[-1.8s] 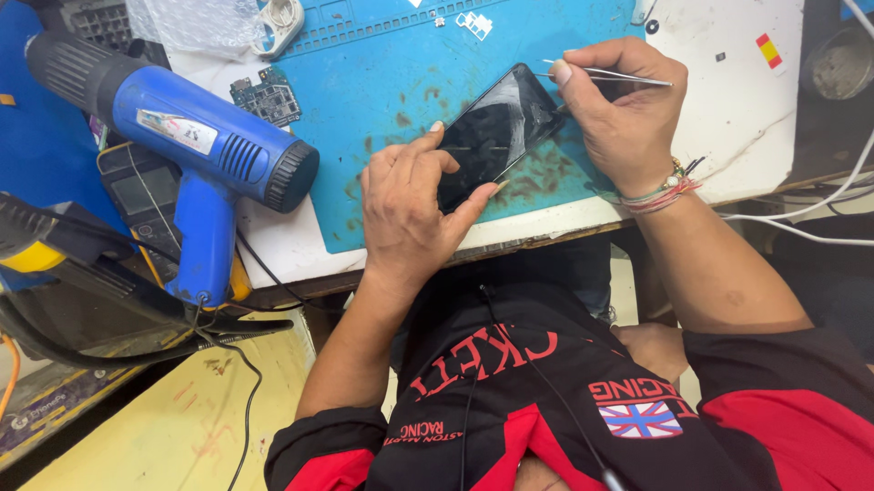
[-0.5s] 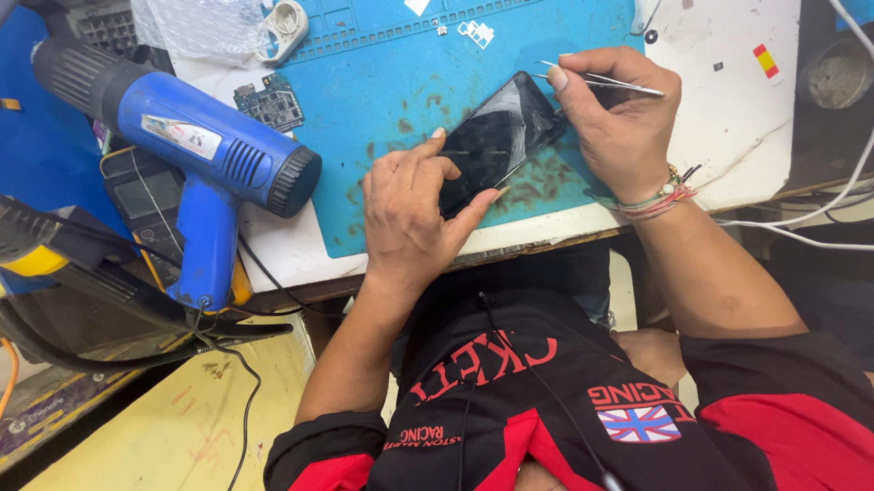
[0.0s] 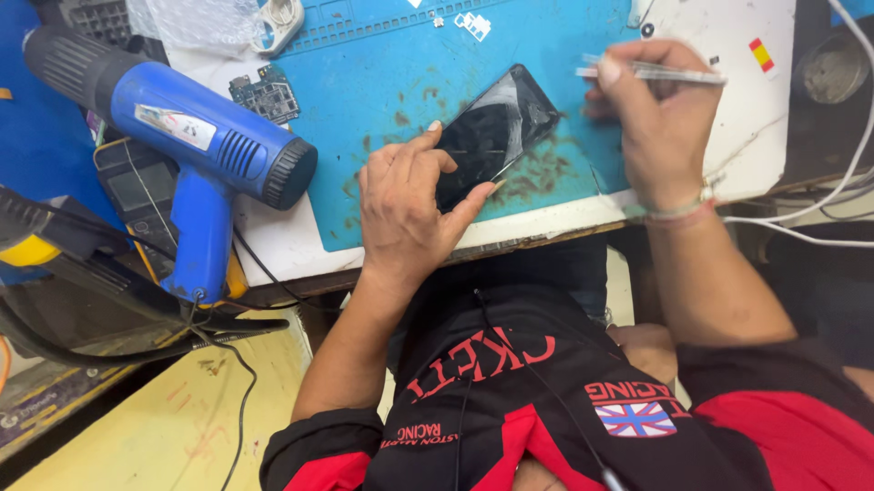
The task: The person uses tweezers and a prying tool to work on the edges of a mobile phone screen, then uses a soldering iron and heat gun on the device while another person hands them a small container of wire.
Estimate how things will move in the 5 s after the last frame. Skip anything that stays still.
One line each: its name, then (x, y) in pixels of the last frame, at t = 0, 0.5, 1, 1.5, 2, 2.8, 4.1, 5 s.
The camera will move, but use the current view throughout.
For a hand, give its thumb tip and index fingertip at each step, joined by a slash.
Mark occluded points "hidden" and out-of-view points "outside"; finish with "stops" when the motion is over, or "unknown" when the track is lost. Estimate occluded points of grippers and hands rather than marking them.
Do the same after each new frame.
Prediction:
metal tweezers: (653, 72) (628, 110) (624, 110) (632, 125) (634, 128) (622, 140) (535, 112) (586, 102)
left hand: (486, 188)/(448, 169) (488, 190)/(448, 170) (487, 189)/(447, 169) (488, 188)/(448, 171) (488, 189)/(449, 174) (488, 190)/(450, 175) (492, 193)/(456, 135) (492, 193)/(453, 133)
right hand: (606, 69)/(611, 61) (583, 102)/(589, 94) (579, 101)/(583, 98) (591, 108)/(598, 112) (595, 114)/(601, 120) (580, 131)/(587, 129) (495, 112)/(496, 101) (553, 98)/(560, 68)

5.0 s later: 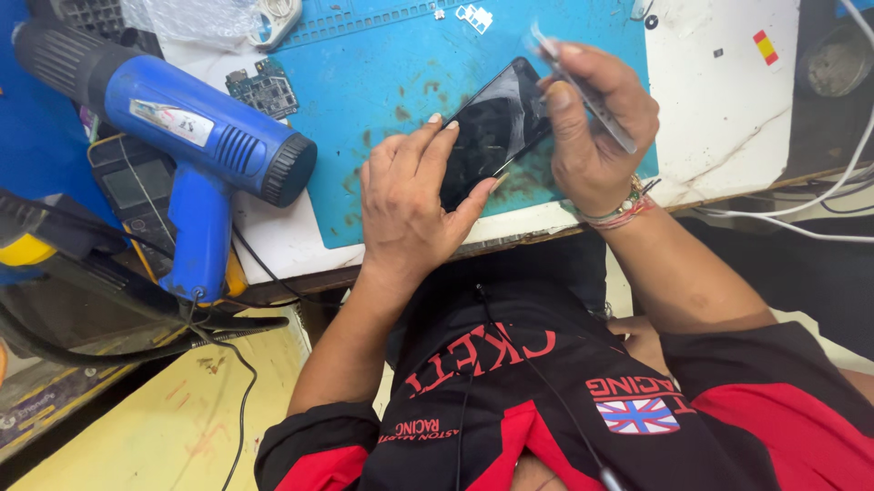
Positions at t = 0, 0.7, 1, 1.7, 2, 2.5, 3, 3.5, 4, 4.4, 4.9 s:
black phone screen: (493, 131) (487, 134) (491, 152) (513, 157) (504, 169) (512, 168) stops
metal tweezers: (584, 91) (655, 72) (622, 121) (601, 130) (545, 133) (546, 114) (546, 114) (557, 121) (570, 135) (573, 143) (548, 125)
left hand: (490, 185)/(451, 124) (493, 205)/(430, 141) (501, 261)/(450, 192) (497, 235)/(453, 108) (517, 233)/(454, 130) (523, 228)/(464, 132) stops
right hand: (552, 88)/(558, 57) (618, 63)/(631, 31) (589, 98)/(593, 85) (564, 107)/(567, 85) (512, 122)/(514, 94) (505, 111)/(501, 95) (504, 110)/(500, 93) (519, 105)/(515, 91) (534, 117)/(530, 103) (536, 127)/(536, 115) (512, 110)/(511, 93)

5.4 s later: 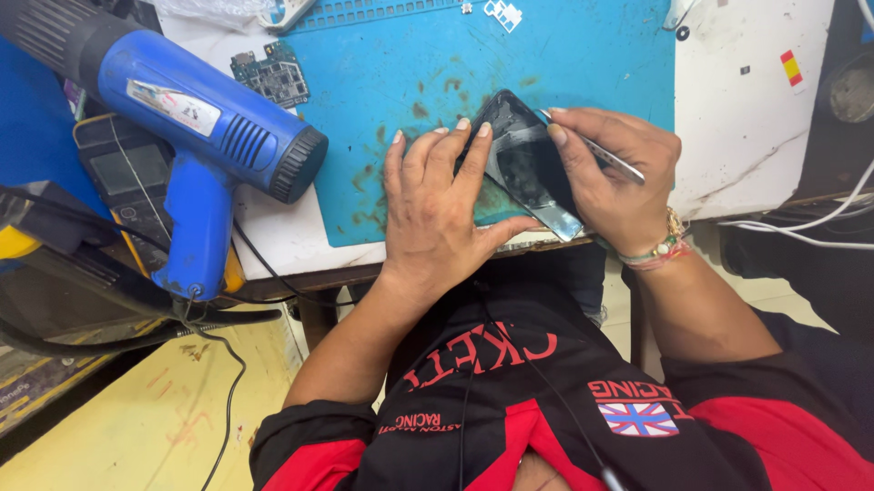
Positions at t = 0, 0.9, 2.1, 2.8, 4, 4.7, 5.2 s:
metal tweezers: (594, 147) (572, 132) (591, 149) (587, 149) (585, 145) (568, 128) (567, 76)
right hand: (556, 126)/(557, 113) (541, 112)/(540, 103) (552, 128)/(555, 117) (547, 127)/(550, 115) (544, 122)/(548, 109) (532, 112)/(534, 98) (508, 88)/(538, 44)

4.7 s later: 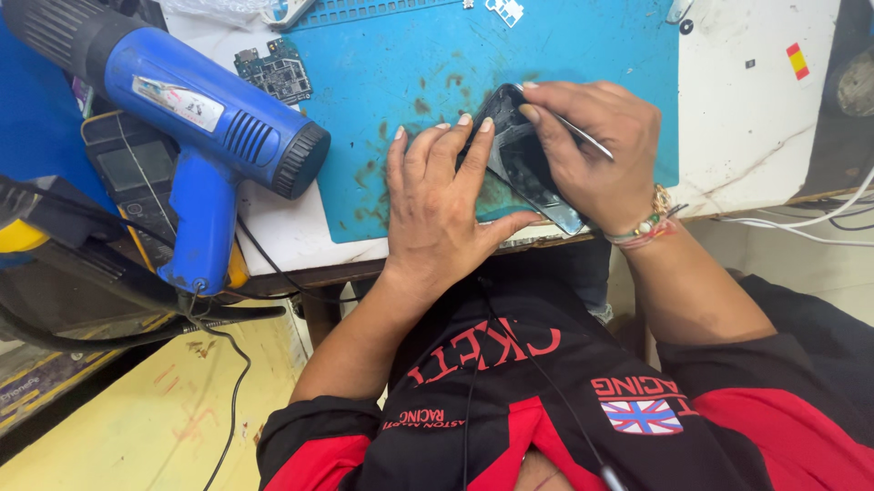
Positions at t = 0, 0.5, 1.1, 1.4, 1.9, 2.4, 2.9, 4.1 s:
black phone screen: (530, 162) (541, 160) (542, 159) (550, 157) (544, 160) (543, 161) (532, 163) (527, 172)
metal tweezers: (567, 124) (562, 71) (533, 21) stops
light blue electric tool with thin metal tip: hidden hidden hidden hidden hidden (795, 130) (629, 137) (620, 158)
right hand: (533, 108)/(534, 95) (508, 84)/(538, 40) (773, 80)/(804, 56) (768, 132)/(793, 116) (810, 118)/(841, 104) (810, 133)/(776, 91) (596, 161)/(630, 113) (593, 179)/(625, 137)

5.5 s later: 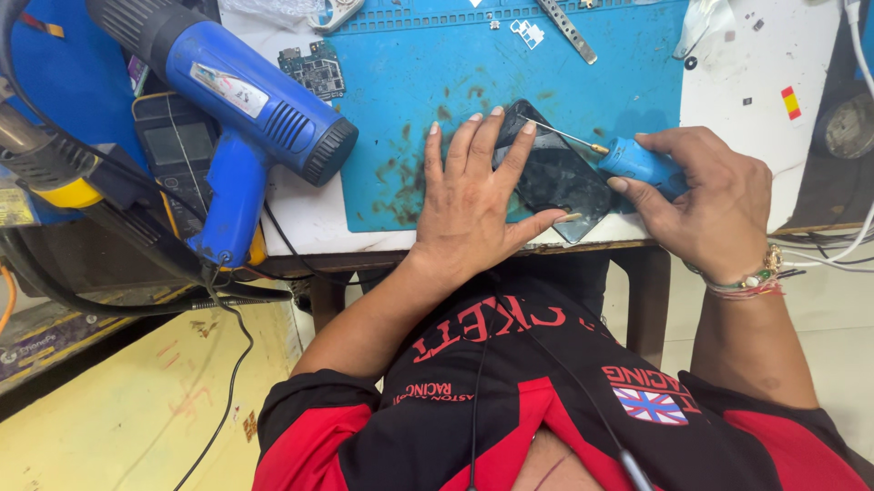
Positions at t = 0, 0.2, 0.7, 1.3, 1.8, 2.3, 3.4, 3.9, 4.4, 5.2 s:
light blue electric tool with thin metal tip: (642, 164) (642, 164) (644, 163) (624, 217) (625, 218) (624, 230) (708, 197) (649, 163) (647, 162) (640, 159)
left hand: (564, 216)/(527, 123) (563, 216)/(526, 123) (564, 216)/(527, 124) (514, 222)/(517, 210) (498, 218)/(457, 216) (483, 248)/(431, 243) (433, 274)/(383, 277) (499, 183)/(492, 161) (547, 201)/(522, 142) unknown
right hand: (613, 183)/(646, 145) (613, 183)/(646, 149) (617, 185)/(648, 153) (608, 245)/(620, 194) (613, 245)/(621, 192) (621, 252)/(620, 202) (680, 212)/(703, 170) (624, 179)/(651, 140) (622, 179)/(648, 141) (616, 177)/(640, 139)

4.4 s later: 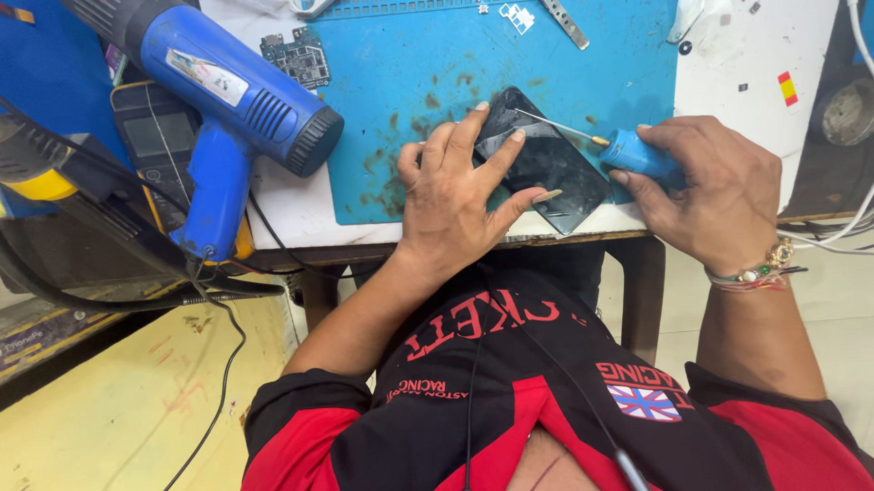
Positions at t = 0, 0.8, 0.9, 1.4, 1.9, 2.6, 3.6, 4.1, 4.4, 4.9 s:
light blue electric tool with thin metal tip: (643, 157) (637, 154) (636, 154) (631, 148) (628, 147) (642, 140) (678, 185) (628, 157) stops
right hand: (618, 175)/(645, 136) (612, 173)/(637, 134) (613, 173)/(636, 133) (613, 169)/(633, 126) (607, 169)/(628, 126) (618, 163)/(646, 119) (647, 202)/(677, 162) (605, 178)/(628, 136) stops

